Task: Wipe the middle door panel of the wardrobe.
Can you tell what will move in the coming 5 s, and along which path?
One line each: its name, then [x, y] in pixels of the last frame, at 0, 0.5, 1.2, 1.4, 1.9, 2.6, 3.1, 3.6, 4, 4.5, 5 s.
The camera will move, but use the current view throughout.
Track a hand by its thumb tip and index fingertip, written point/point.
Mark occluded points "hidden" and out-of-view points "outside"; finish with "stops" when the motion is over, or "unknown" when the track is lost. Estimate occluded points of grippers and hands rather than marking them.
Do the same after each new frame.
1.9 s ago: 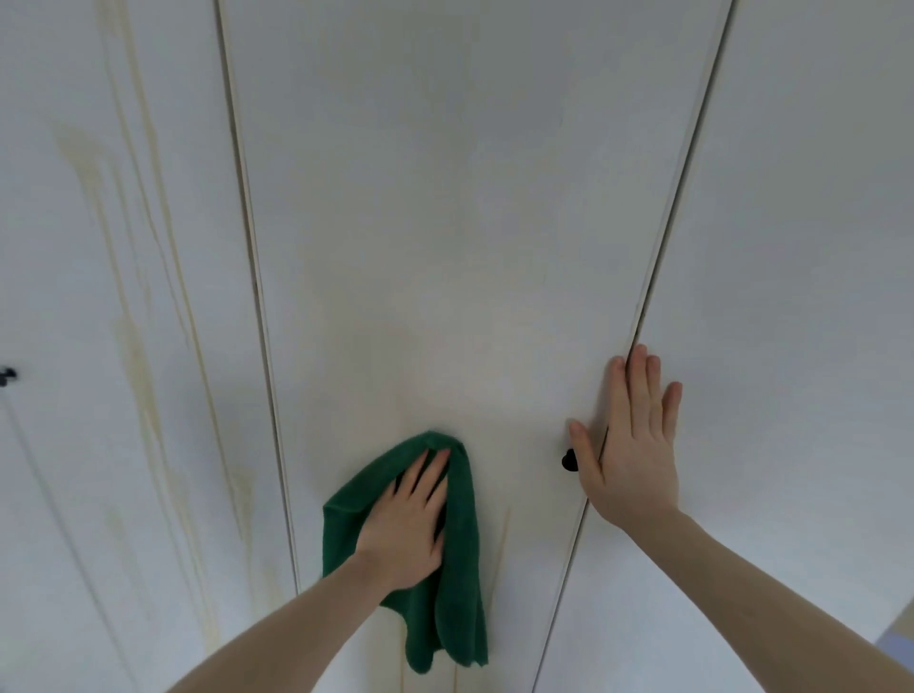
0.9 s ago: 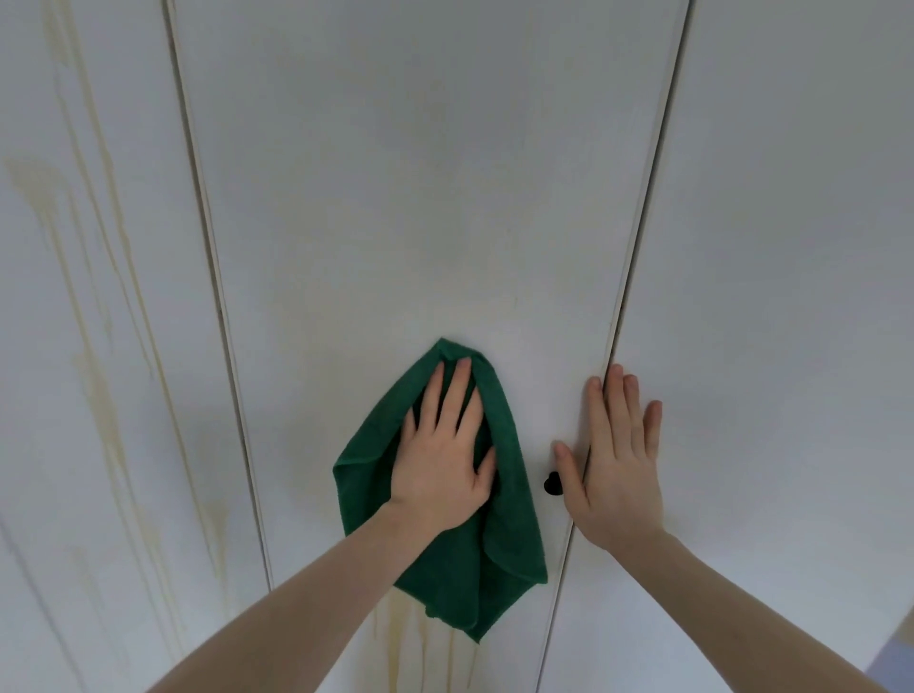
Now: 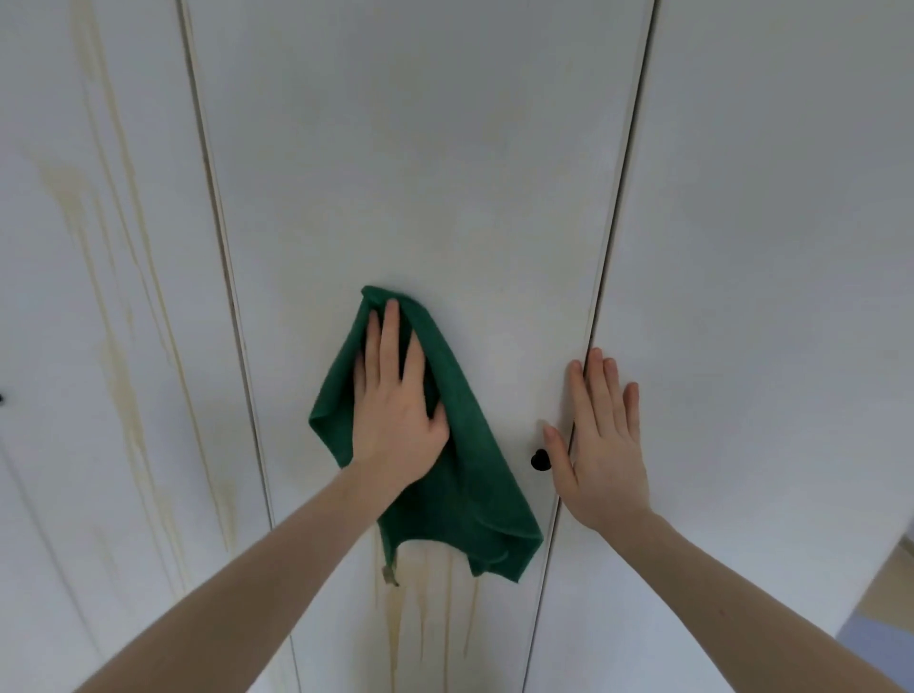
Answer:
green cleaning cloth: [426, 443] [442, 548] [412, 469] [386, 459] [389, 589] [400, 520] [407, 595] [418, 471] [445, 566] [442, 550] [435, 475]
left hand: [444, 389]/[411, 320] [494, 527]/[486, 467] [425, 417]/[388, 353] [415, 392]/[376, 331] [418, 575]/[404, 513] [418, 460]/[424, 421] [398, 548]/[417, 515] [389, 403]/[412, 363] [435, 501]/[448, 474] [425, 496]/[448, 463] [393, 438]/[415, 416]
right hand: [554, 419]/[583, 362] [542, 418]/[585, 361] [551, 419]/[585, 365] [549, 418]/[585, 362] [546, 417]/[585, 362] [549, 417]/[584, 363] [550, 416]/[585, 362] [552, 420]/[584, 365] [552, 474]/[562, 419] [432, 627]/[430, 564] [414, 500]/[445, 441]

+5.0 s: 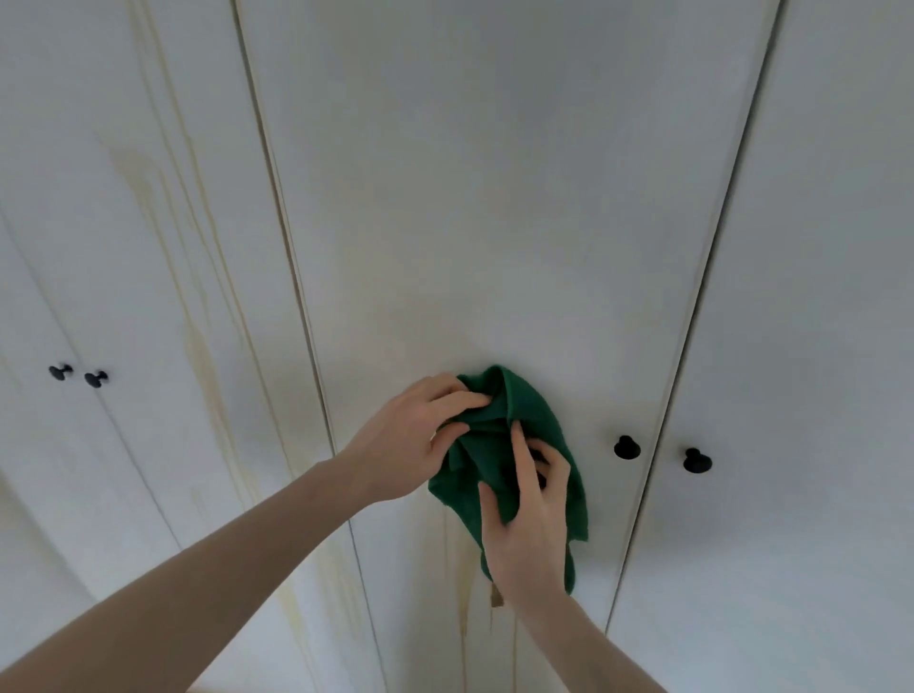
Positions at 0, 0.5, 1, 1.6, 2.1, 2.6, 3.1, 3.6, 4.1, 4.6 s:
green cleaning cloth: [507, 460] [506, 573] [435, 453] [495, 567] [500, 464] [469, 543] [493, 545] [517, 516] [490, 561] [439, 512]
left hand: [461, 420]/[484, 397] [402, 335]/[425, 290] [393, 373]/[419, 251] [393, 371]/[417, 248] [392, 369]/[414, 248] [394, 371]/[418, 249] [394, 369]/[415, 247] [395, 371]/[419, 250] [378, 389]/[403, 293] [345, 401]/[374, 335]
right hand: [484, 483]/[517, 424] [511, 567]/[496, 532] [475, 430]/[468, 394] [494, 579]/[483, 526] [544, 435]/[539, 406] [472, 542]/[456, 503] [546, 532]/[536, 499] [513, 501]/[499, 480] [526, 554]/[512, 519] [434, 498]/[430, 475]

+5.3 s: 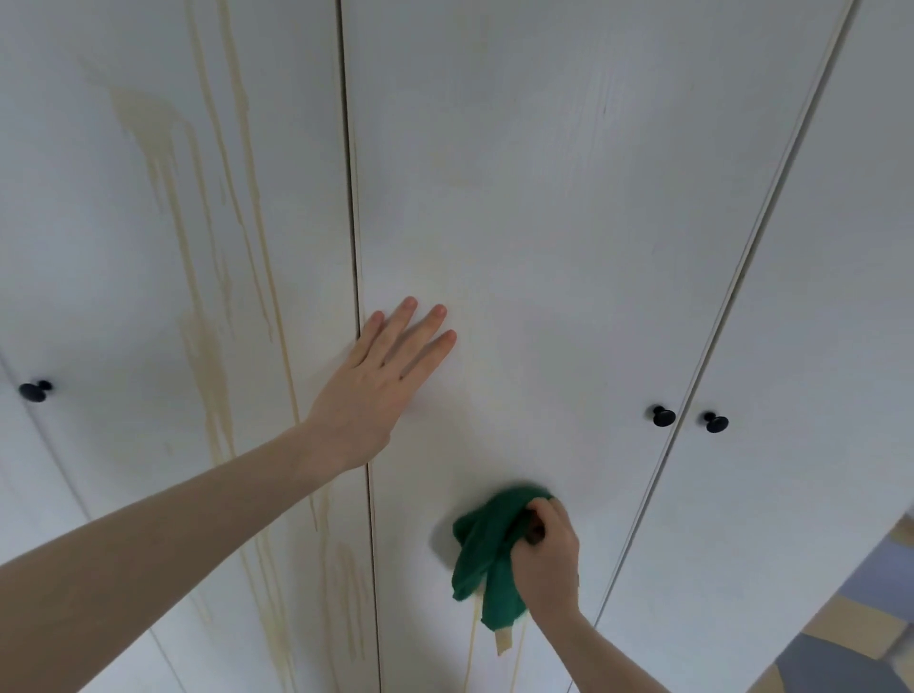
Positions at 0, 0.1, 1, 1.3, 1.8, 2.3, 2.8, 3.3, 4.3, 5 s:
green cleaning cloth: [500, 550] [508, 515] [529, 565] [530, 520] [535, 531] [542, 577] [515, 523] [502, 565] [496, 616] [551, 557]
left hand: [379, 390]/[441, 326] [378, 388]/[441, 325] [381, 387]/[444, 325] [400, 440]/[458, 379] [448, 433]/[467, 375] [482, 444]/[488, 396] [430, 489]/[437, 444] [404, 524]/[409, 468] [391, 519]/[409, 461] [393, 515]/[410, 459]
right hand: [533, 546]/[516, 520] [541, 511]/[527, 480] [526, 566]/[520, 522] [557, 520]/[550, 477] [546, 521]/[539, 498] [543, 556]/[542, 537] [504, 495]/[503, 470] [521, 535]/[517, 500] [497, 584]/[472, 560] [533, 537]/[544, 502]

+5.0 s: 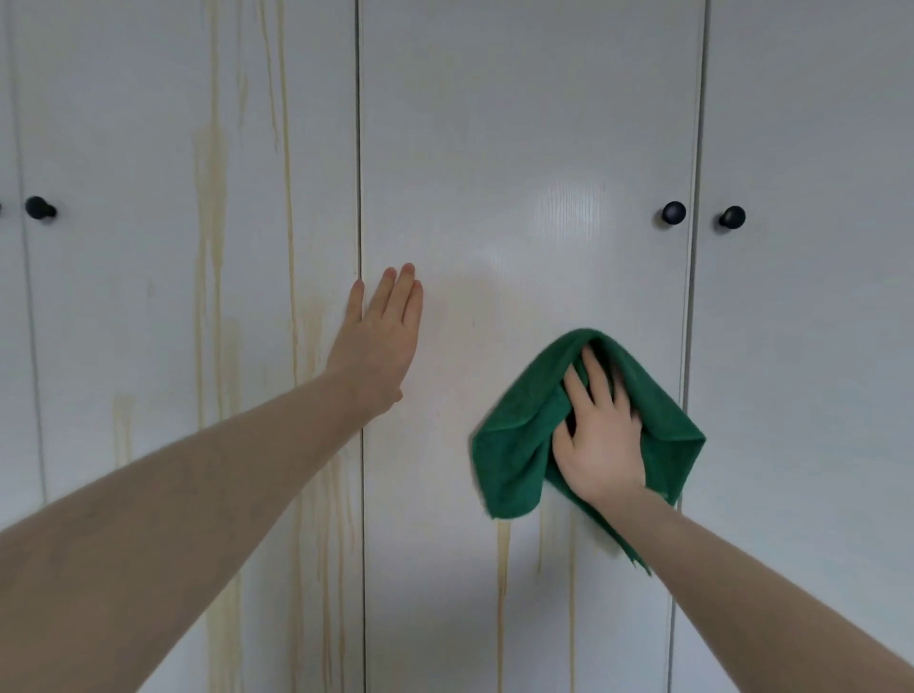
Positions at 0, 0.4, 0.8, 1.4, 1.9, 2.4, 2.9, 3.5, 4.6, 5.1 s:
green cleaning cloth: [586, 432] [602, 534] [556, 445] [541, 622] [602, 509] [568, 664] [511, 553] outside outside [485, 682]
left hand: [389, 390]/[407, 280] [382, 381]/[406, 280] [387, 388]/[407, 279] [386, 388]/[407, 279] [389, 390]/[406, 280] [387, 388]/[409, 281] [387, 389]/[408, 279] [400, 395]/[422, 302] [411, 523]/[451, 410] [413, 523]/[452, 410]
right hand: [560, 408]/[566, 358] [586, 503]/[578, 450] [516, 401]/[528, 348] [523, 638]/[509, 571] [595, 459]/[603, 428] [576, 631]/[575, 574] [505, 515]/[503, 481] [555, 635]/[535, 588] outside/[572, 630] [493, 626]/[475, 599]

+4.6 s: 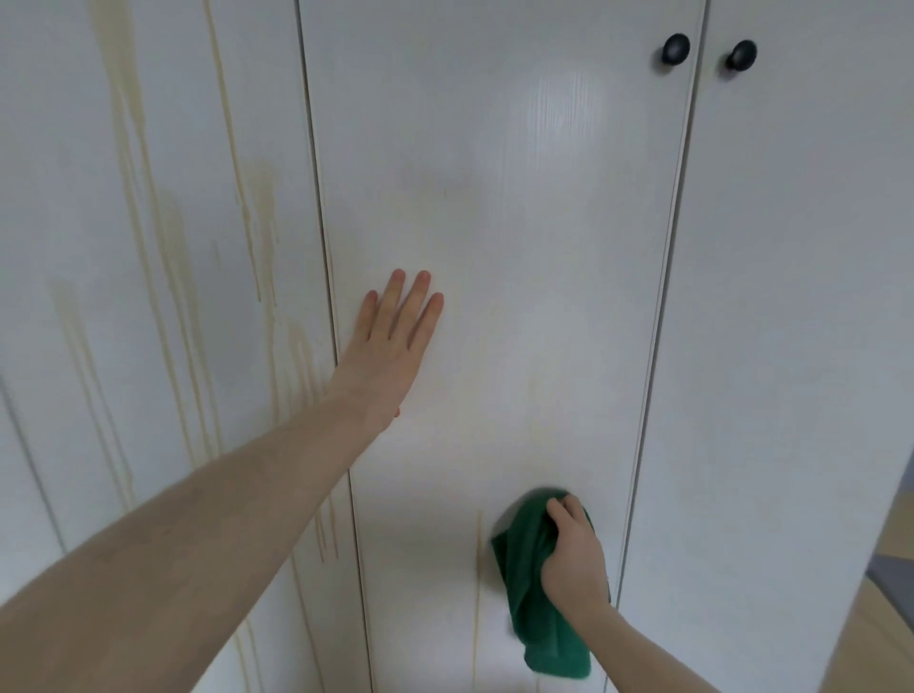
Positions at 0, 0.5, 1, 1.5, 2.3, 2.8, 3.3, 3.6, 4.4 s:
green cleaning cloth: [546, 579] [465, 538] [506, 638] [574, 513] [525, 613] [497, 602] [519, 690] [547, 601] outside
left hand: [390, 406]/[424, 289] [391, 406]/[425, 290] [395, 410]/[427, 292] [398, 410]/[427, 289] [398, 409]/[430, 290] [397, 408]/[431, 290] [396, 408]/[431, 293] [395, 449]/[436, 365] [383, 517]/[425, 423]
right hand: [566, 545]/[544, 495] [472, 494]/[455, 472] [505, 586]/[478, 577] [588, 479]/[577, 467] [536, 613]/[534, 573] [478, 600]/[470, 585] [544, 662]/[532, 659] [565, 581]/[557, 577] outside

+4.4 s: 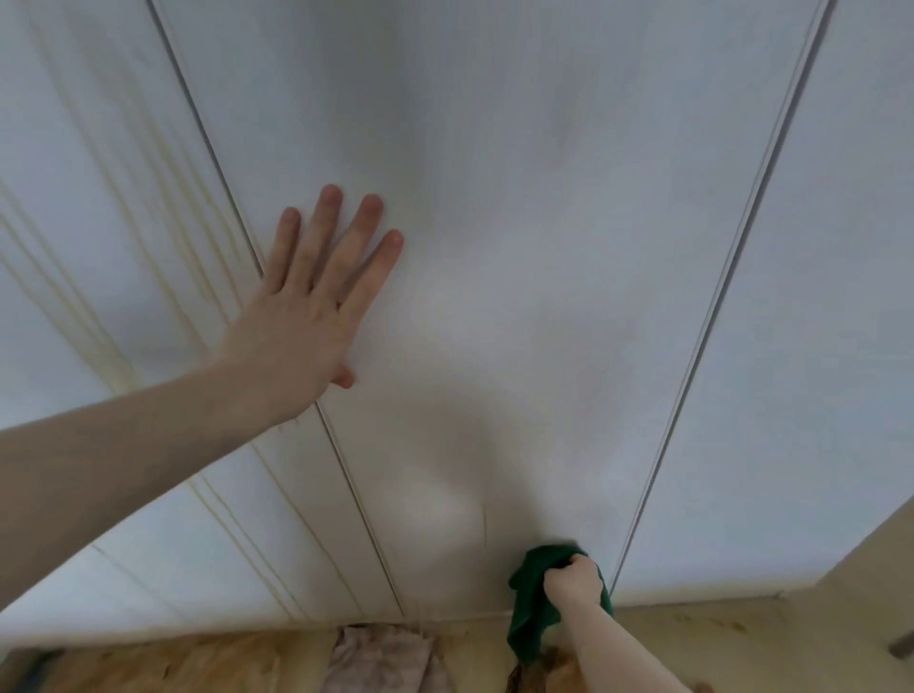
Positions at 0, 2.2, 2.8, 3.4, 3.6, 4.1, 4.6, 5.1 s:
green cleaning cloth: [550, 593] [528, 595] [421, 333] outside [460, 259] [456, 114] outside [556, 359]
left hand: [345, 374]/[381, 225] [345, 379]/[382, 231] [228, 319]/[296, 175] [231, 35]/outside [233, 80]/outside [213, 70]/outside [221, 64]/outside [200, 58]/outside
right hand: [558, 578]/[558, 573] [535, 574]/[534, 569] [427, 241]/[457, 234] [320, 4]/outside [399, 291]/[389, 251] [495, 59]/outside outside [542, 376]/[532, 340]

